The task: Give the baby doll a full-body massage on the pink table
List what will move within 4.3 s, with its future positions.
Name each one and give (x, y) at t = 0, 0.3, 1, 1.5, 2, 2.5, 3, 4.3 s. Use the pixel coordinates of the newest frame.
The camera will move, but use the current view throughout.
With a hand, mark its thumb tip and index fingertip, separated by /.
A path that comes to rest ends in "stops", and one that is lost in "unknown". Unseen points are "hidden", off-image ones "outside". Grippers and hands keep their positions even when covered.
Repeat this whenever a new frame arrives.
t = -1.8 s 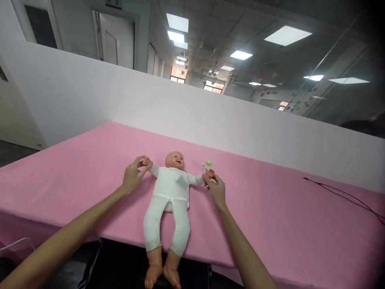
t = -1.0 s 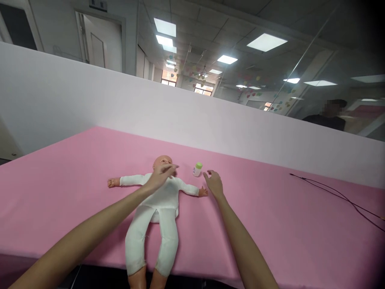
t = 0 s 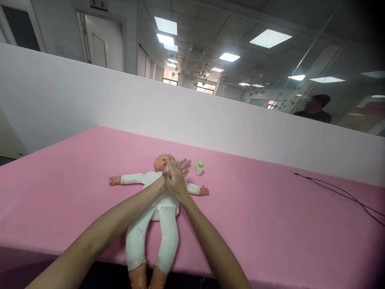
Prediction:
left hand: (172, 158)/(182, 155) (148, 157)/(170, 156) (143, 180)/(166, 174) (156, 178)/(161, 171) (143, 184)/(135, 173) (165, 184)/(158, 173) (141, 188)/(134, 176) (117, 186)/(115, 186)
right hand: (166, 168)/(170, 155) (148, 172)/(161, 154) (138, 188)/(151, 164) (161, 181)/(165, 171) (182, 189)/(189, 183) (164, 181)/(170, 174) (182, 189)/(188, 184) (201, 188)/(204, 194)

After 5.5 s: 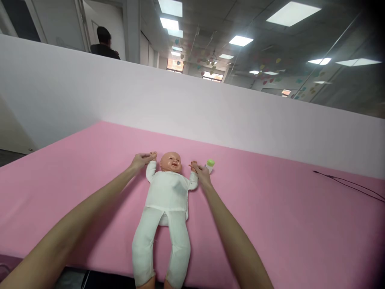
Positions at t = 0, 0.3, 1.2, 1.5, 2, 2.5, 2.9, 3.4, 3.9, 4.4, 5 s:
left hand: (156, 157)/(153, 159) (138, 202)/(142, 199) (160, 161)/(153, 162) (143, 185)/(146, 181) (148, 172)/(149, 171) (157, 159)/(152, 162) (139, 209)/(143, 204) (154, 157)/(152, 160) (153, 159)/(150, 163) (144, 204)/(148, 200) (157, 159)/(153, 162)
right hand: (192, 164)/(190, 167) (195, 213)/(192, 207) (187, 165)/(189, 169) (197, 192)/(194, 186) (195, 182)/(194, 178) (190, 166)/(191, 168) (195, 211)/(192, 206) (194, 167)/(193, 166) (192, 173)/(191, 170) (194, 206)/(191, 204) (188, 165)/(188, 168)

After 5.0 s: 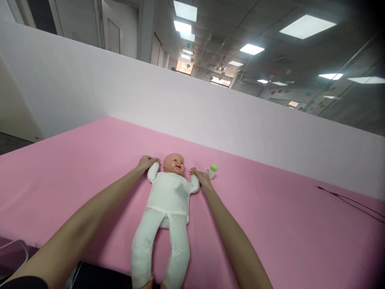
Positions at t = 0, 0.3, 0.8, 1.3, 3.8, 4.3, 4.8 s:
baby doll in white outfit: (168, 202) (169, 202) (168, 203) (168, 201) (162, 217) (162, 217) (164, 207)
left hand: (161, 160)/(156, 163) (151, 178)/(153, 174) (145, 198)/(148, 192) (124, 170)/(122, 173) unknown
right hand: (192, 169)/(191, 172) (195, 194)/(192, 186) (198, 207)/(196, 200) (212, 190)/(217, 199) outside/(150, 242) (139, 279)/(161, 230) (168, 200)/(164, 185)

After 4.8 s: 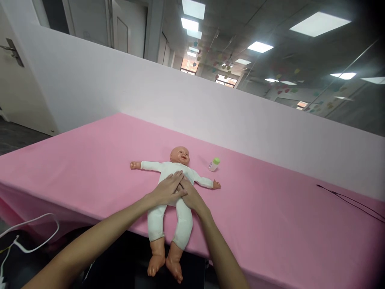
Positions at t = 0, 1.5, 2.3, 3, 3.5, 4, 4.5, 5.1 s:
left hand: (188, 189)/(187, 173) (180, 191)/(178, 177) (175, 190)/(171, 176) (170, 183)/(168, 174) unknown
right hand: (177, 182)/(174, 171) (177, 190)/(179, 177) (179, 191)/(185, 179) (192, 179)/(193, 172) (216, 183)/(218, 189) (223, 179)/(222, 182) (190, 167)/(191, 177) (211, 171)/(215, 174)

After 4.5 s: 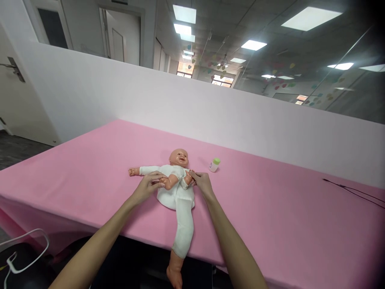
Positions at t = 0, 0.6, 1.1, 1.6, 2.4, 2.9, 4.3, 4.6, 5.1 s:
left hand: (166, 183)/(168, 184) (132, 255)/(137, 256) (164, 187)/(167, 185) (137, 234)/(141, 235) (169, 178)/(172, 180) (132, 237)/(136, 233) (128, 250)/(132, 246) (158, 195)/(160, 191) (152, 203)/(155, 201)
right hand: (189, 170)/(191, 180) (212, 172)/(216, 175) (191, 172)/(194, 182) (212, 164)/(215, 167) (188, 171)/(189, 181) (213, 167)/(216, 172) (211, 172)/(214, 177) (198, 165)/(198, 172) (206, 162)/(207, 168)

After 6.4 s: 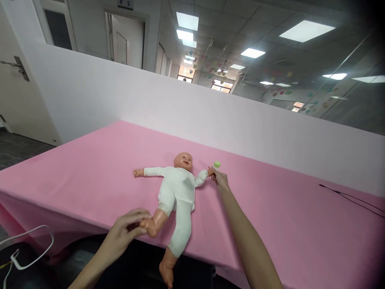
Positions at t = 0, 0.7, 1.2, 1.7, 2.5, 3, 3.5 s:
left hand: (149, 226)/(152, 222) (171, 188)/(173, 186) (145, 238)/(148, 230) (149, 271)/(152, 260) (146, 174)/(142, 176) (149, 165)/(144, 166) (171, 163)/(168, 162)
right hand: (210, 168)/(211, 172) (193, 171)/(194, 181) (215, 170)/(217, 175) (216, 182)/(220, 186) (174, 285)/(178, 256) (185, 279)/(191, 260) (196, 213)/(192, 204)

